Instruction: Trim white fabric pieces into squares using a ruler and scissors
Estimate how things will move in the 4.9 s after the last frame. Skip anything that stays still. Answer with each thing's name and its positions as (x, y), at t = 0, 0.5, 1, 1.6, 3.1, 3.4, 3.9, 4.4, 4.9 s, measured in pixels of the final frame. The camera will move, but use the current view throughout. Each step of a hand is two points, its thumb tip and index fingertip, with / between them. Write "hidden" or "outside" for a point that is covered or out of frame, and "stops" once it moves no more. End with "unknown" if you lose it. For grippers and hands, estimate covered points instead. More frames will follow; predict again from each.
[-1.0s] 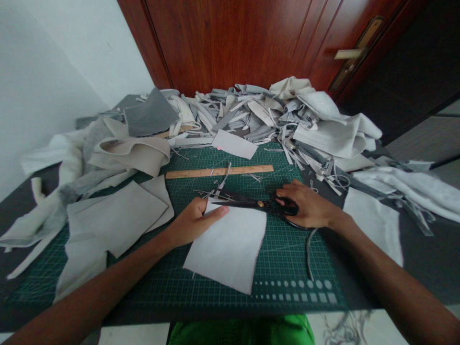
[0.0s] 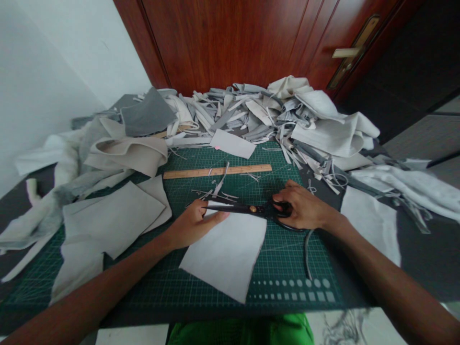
black tailor's scissors: (254, 209) (254, 209) (271, 186) (272, 194) (267, 204) (267, 201) (268, 201) (269, 193) (270, 191)
white fabric square: (226, 251) (226, 251) (225, 244) (217, 222) (213, 225) stops
left hand: (229, 216)/(232, 217) (229, 214)/(228, 225) (226, 207)/(232, 209) (208, 191)/(214, 195) (207, 192)/(214, 197) (206, 190)/(213, 194) (204, 190)/(213, 192) (206, 190)/(214, 193) (212, 194)/(219, 195)
right hand: (278, 216)/(284, 214) (276, 215)/(289, 216) (277, 206)/(286, 206) (287, 214)/(281, 205) (287, 215)/(286, 213) (287, 213)/(290, 211) (288, 210)/(297, 211) (283, 203)/(300, 207) (285, 206)/(288, 203)

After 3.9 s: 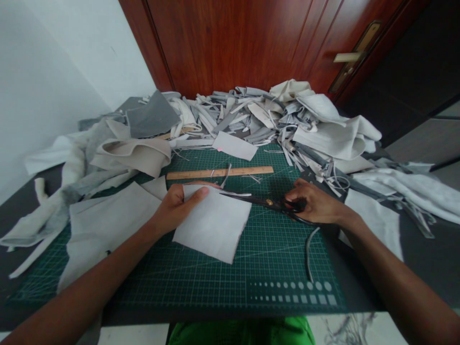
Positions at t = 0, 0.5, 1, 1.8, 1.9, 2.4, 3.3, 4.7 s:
black tailor's scissors: (270, 202) (271, 194) (272, 193) (258, 208) (257, 209) (256, 211) (252, 213) (277, 175)
white fabric square: (213, 223) (214, 223) (215, 226) (223, 249) (222, 248) (223, 249) (222, 247) (220, 241)
left hand: (207, 190)/(215, 193) (208, 191)/(216, 194) (214, 195)/(222, 195) (225, 215)/(234, 207) (225, 217)/(235, 210) (227, 217)/(234, 214) (227, 215)/(221, 223) (224, 200)/(231, 206)
right hand: (289, 211)/(298, 213) (285, 205)/(302, 209) (287, 208)/(289, 205) (280, 217)/(280, 211) (280, 218)/(280, 212) (280, 220)/(281, 213) (274, 219)/(277, 214) (274, 203)/(280, 203)

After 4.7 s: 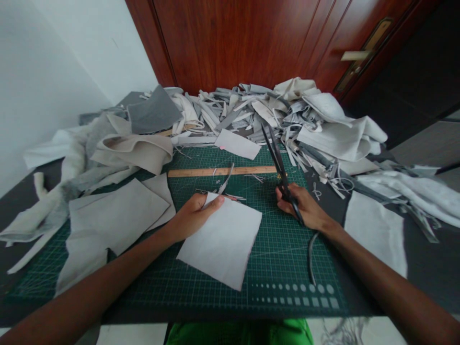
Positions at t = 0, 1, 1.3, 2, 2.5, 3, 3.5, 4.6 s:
black tailor's scissors: (281, 175) (254, 210) (252, 210) (249, 213) (250, 213) (250, 213) (250, 213) (252, 210)
white fabric square: (222, 241) (222, 248) (222, 249) (224, 253) stops
left hand: (226, 199)/(233, 205) (232, 219)/(235, 210) (231, 221)/(235, 216) (234, 219)/(239, 218) (238, 219)/(243, 221) (234, 218)/(242, 212) (235, 218)/(239, 214) (232, 217)/(238, 212)
right hand: (277, 203)/(283, 203) (279, 220)/(277, 209) (277, 220)/(276, 209) (274, 222)/(273, 211) (274, 222)/(276, 214) (274, 219)/(279, 217) (272, 218)/(281, 220) (276, 220)/(275, 210)

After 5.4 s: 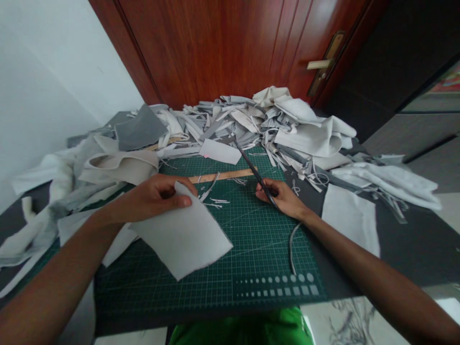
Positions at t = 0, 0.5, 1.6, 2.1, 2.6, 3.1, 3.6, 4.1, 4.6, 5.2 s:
black tailor's scissors: (258, 178) (259, 173) (253, 176) (264, 180) (270, 183) (268, 187) (264, 192) stops
white fabric square: (184, 233) (218, 241) (219, 230) (214, 203) (215, 206) (215, 208) stops
left hand: (198, 200)/(199, 201) (197, 221)/(181, 219) (206, 211)/(194, 219) (198, 188)/(201, 194) (200, 188)/(205, 194) (202, 190)/(202, 201) (202, 191)/(194, 207) (203, 192)/(194, 208) (201, 193)/(188, 209) (201, 193)/(185, 209)
right hand: (255, 194)/(260, 195) (267, 191)/(269, 189) (263, 192)/(267, 190) (274, 198)/(269, 190) (278, 196)/(271, 182) (282, 199)/(272, 188) (281, 201)/(273, 192) (281, 201)/(273, 191) (282, 200)/(277, 193) (283, 200)/(284, 198)

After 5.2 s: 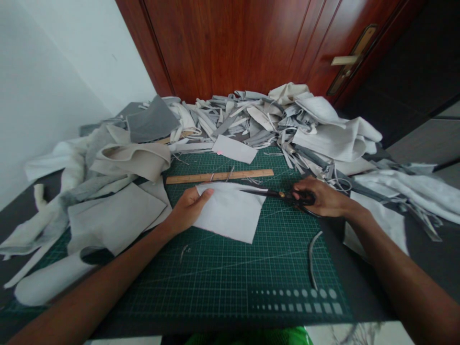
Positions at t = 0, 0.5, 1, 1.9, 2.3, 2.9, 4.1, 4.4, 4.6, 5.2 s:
black tailor's scissors: (282, 195) (281, 195) (282, 195) (281, 194) (282, 194) hidden hidden (285, 205) (278, 207) (270, 206)
white fabric square: (230, 212) (230, 212) (230, 212) (230, 213) (230, 214) (230, 212) (216, 210) (214, 216) (218, 217) (226, 228)
left hand: (215, 192)/(198, 208) (216, 192)/(199, 208) (216, 192)/(205, 208) (216, 191)/(217, 200) (216, 191)/(218, 199) (215, 191)/(217, 199) (199, 184)/(202, 188) (201, 187)/(200, 192) (208, 193)/(206, 200) (215, 200)/(211, 215)

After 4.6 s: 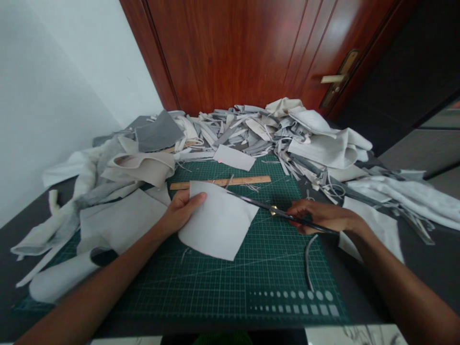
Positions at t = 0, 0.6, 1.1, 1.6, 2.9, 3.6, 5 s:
black tailor's scissors: (275, 211) (268, 210) (263, 212) (265, 212) (265, 212) (266, 211) (259, 215)
white fabric square: (218, 219) (225, 230) (228, 235) (227, 236) (226, 235) (225, 234) (234, 247)
left hand: (209, 196)/(207, 204) (216, 204)/(211, 218) (219, 208)/(211, 225) (216, 207)/(211, 223) (216, 208)/(206, 224) (216, 206)/(206, 225) (225, 213)/(224, 227)
right hand: (298, 235)/(303, 232) (295, 226)/(297, 225) (288, 226)/(291, 225) (290, 225)/(293, 224) (286, 224)/(291, 226) (287, 223)/(294, 225) (279, 228)/(282, 227)

